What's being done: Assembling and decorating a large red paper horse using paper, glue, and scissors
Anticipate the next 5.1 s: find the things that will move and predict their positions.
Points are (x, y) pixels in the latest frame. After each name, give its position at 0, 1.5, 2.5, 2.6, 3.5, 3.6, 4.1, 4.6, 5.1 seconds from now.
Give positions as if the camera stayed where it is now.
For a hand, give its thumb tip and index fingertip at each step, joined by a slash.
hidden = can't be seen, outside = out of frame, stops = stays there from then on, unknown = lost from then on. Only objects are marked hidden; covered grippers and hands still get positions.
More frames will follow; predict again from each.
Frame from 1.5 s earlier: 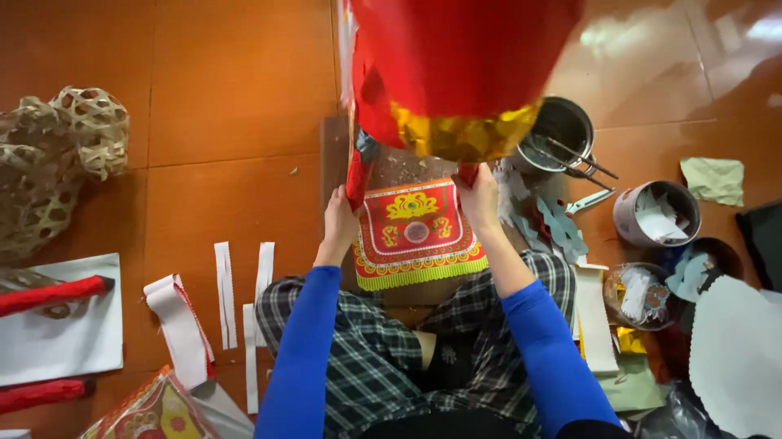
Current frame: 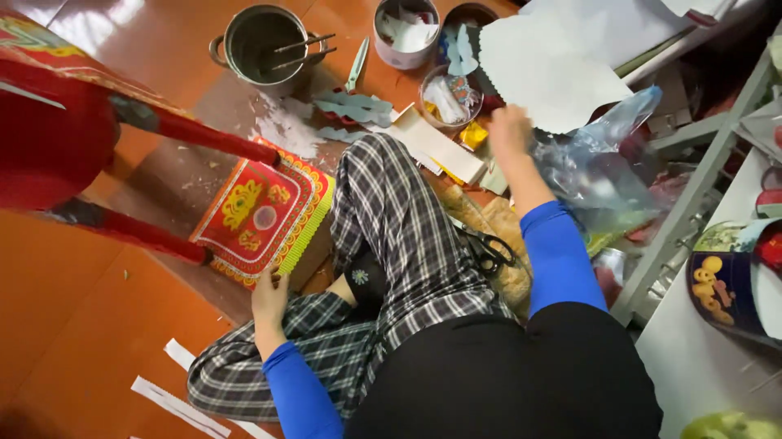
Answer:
curved red and yellow paper decoration with white back: (550, 73) (300, 221) (289, 220) (290, 220) (276, 234) (276, 233) (283, 243) (295, 226) (284, 226)
thin glue brush: (303, 59) (303, 59) (275, 79) (261, 86) (282, 217) (299, 228) (276, 205) (217, 268) (233, 292)
left hand: (288, 275)/(278, 266) (195, 271)/(223, 250) (252, 261)/(246, 264) (257, 257)/(244, 265) (252, 284)/(222, 276) (252, 284)/(220, 278) (260, 284)/(237, 278) (258, 274)/(256, 273) (235, 282)/(248, 282)
right hand: (488, 123)/(495, 117) (308, 250)/(297, 237) (304, 88)/(303, 82) (293, 110)/(295, 99) (327, 222)/(316, 215) (332, 232)/(325, 220) (308, 208)/(304, 193) (283, 254)/(260, 256) (305, 279)/(282, 277)

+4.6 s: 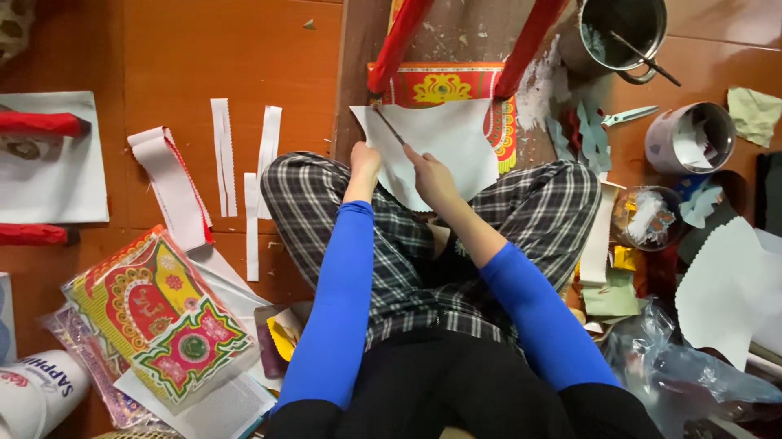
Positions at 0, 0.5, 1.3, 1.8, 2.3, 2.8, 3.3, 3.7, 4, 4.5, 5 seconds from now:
curved red and yellow paper decoration with white back: (430, 149) (433, 143) (425, 150) (425, 148) (433, 155) (458, 138) (439, 108) (415, 151) (437, 187) (463, 101) outside
thin glue brush: (393, 130) (394, 167) (556, 137) (549, 140) (630, 61) (631, 38) stops
left hand: (373, 150)/(370, 146) (364, 141)/(366, 149) (366, 153)/(370, 145) (364, 153)/(366, 144) (386, 150)/(379, 138) (431, 141)/(428, 112) (394, 95)/(410, 84) (413, 96)/(426, 91) (409, 100)/(416, 99) outside outside
right hand: (418, 167)/(403, 148) (418, 206)/(405, 184) (553, 143)/(544, 142) (554, 148)/(553, 142) (635, 88)/(633, 85) (425, 96)/(437, 97) (411, 134)/(418, 138) (413, 180)/(419, 173) (435, 176)/(447, 175) (560, 37)/(562, 22) outside

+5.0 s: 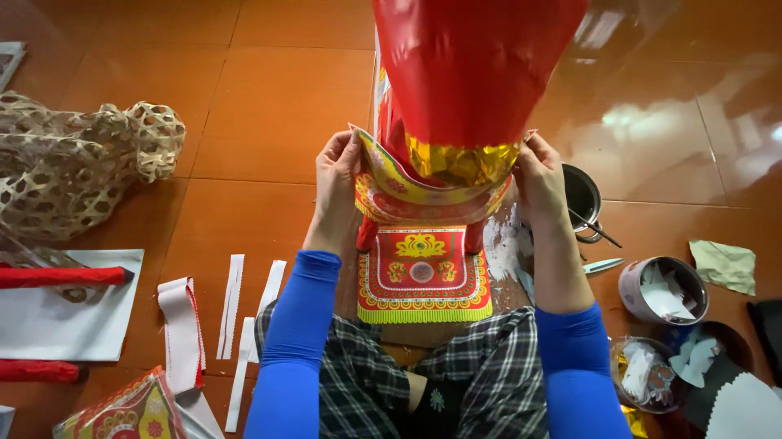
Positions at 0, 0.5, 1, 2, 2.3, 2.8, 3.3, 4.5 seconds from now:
curved red and yellow paper decoration with white back: (431, 198) (440, 205) (471, 196) (435, 210) (434, 208) (439, 187) (405, 188) (423, 195)
left hand: (356, 135)/(361, 141) (373, 123)/(374, 121) (382, 136)/(381, 126) (289, 209)/(294, 196) (295, 195)/(302, 181) (335, 180)/(341, 167) (344, 186)/(350, 170) (383, 266)/(370, 267)
right hand: (513, 143)/(507, 129) (506, 132)/(507, 134) (506, 131)/(502, 133) (490, 117)/(489, 107) (484, 111)/(484, 103) (519, 132)/(510, 129) (466, 197)/(473, 184) (489, 201)/(481, 190)

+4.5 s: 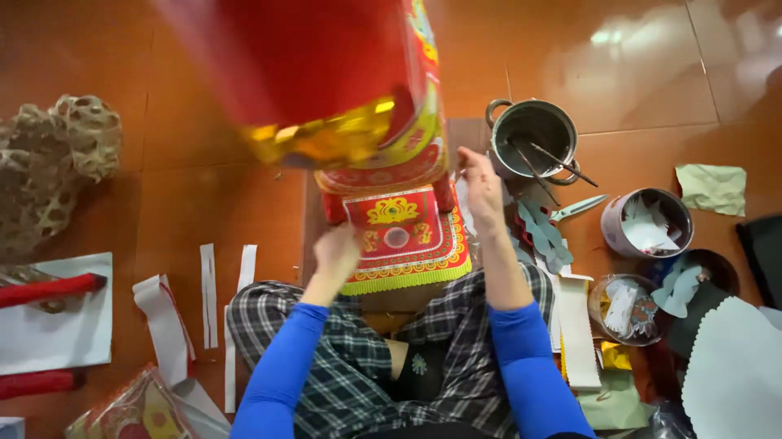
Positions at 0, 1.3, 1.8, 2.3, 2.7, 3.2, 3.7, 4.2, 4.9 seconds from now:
red paper saddle panel with yellow fringe: (396, 238) (396, 238) (396, 238) (396, 238) (403, 232) (401, 230) (414, 224) stops
left hand: (367, 237)/(353, 241) (343, 176)/(335, 154) (347, 183)/(334, 158) (339, 189)/(324, 170) (333, 221)/(329, 217) (376, 266)/(372, 269) (396, 292)/(394, 286) (404, 292)/(402, 286) (397, 289)/(396, 282)
right hand: (467, 158)/(458, 146) (337, 255)/(318, 234) (331, 246)/(308, 210) (391, 307)/(402, 302) (420, 279)/(430, 277) (416, 254)/(419, 257) (518, 332)/(531, 313) outside outside

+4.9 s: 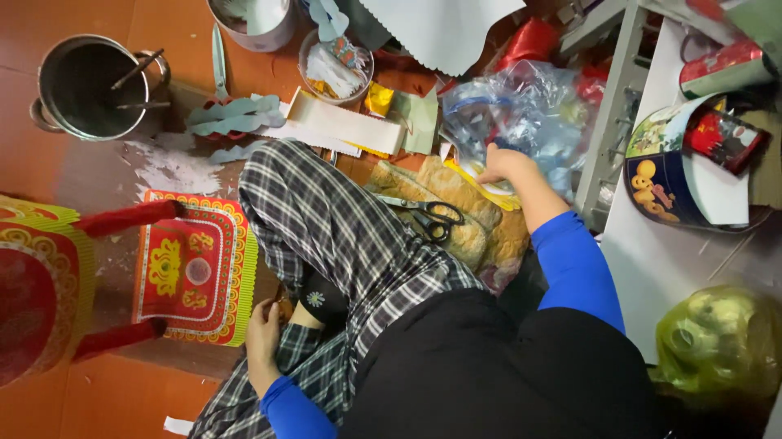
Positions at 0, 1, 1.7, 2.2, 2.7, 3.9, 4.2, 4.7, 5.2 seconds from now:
curved white paper with scalloped edge: (440, 30) (431, 2) (465, 55) (454, 57) stops
rectangular white paper sheet: outside outside outside outside outside (247, 294) (258, 287) outside outside
black-handled pinking scissors: (425, 213) (425, 213) (425, 213) (425, 213) (425, 213) (425, 213) (425, 213) (406, 198) (325, 231)
left hand: (275, 305)/(272, 301) (274, 308)/(272, 306) (277, 311)/(274, 310) (284, 311)/(281, 313) (296, 298)/(296, 301) (248, 337)/(247, 296) (269, 357)/(268, 328) outside/(246, 437) outside/(281, 433)
right hand: (481, 181)/(497, 157) (429, 71)/(424, 49) (466, 74)/(465, 72) outside outside (305, 205)/(291, 202) (277, 234)/(257, 234) (418, 198)/(389, 178) (325, 226)/(316, 214)

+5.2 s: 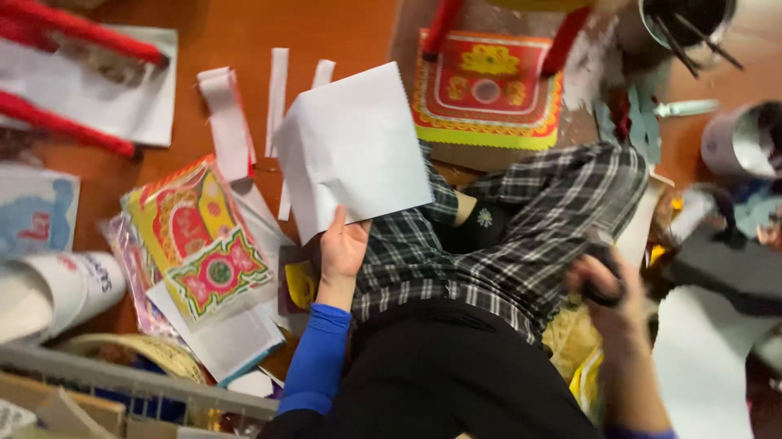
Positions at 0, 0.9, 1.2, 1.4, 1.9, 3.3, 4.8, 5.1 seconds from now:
rectangular white paper sheet: (352, 149) (344, 161) (334, 144) (335, 147) (331, 149) (350, 162) (356, 181) (359, 186)
black-handled pinking scissors: (601, 274) (434, 182) (433, 206) (425, 213) (408, 205) (427, 191) (439, 170) (431, 180)
left hand: (336, 202)/(346, 188) (398, 190)/(388, 181) (383, 166)/(378, 165) (384, 167)/(378, 166) (386, 168)/(379, 170) (414, 203)/(410, 204) (430, 239)/(421, 240) (429, 239)/(421, 238)
right hand: (578, 257)/(587, 246) (424, 204)/(440, 172) (431, 229)/(427, 201) (419, 242)/(417, 216) (400, 237)/(408, 205) (407, 217)/(420, 215) (417, 183)/(427, 187) (410, 185)/(421, 179)

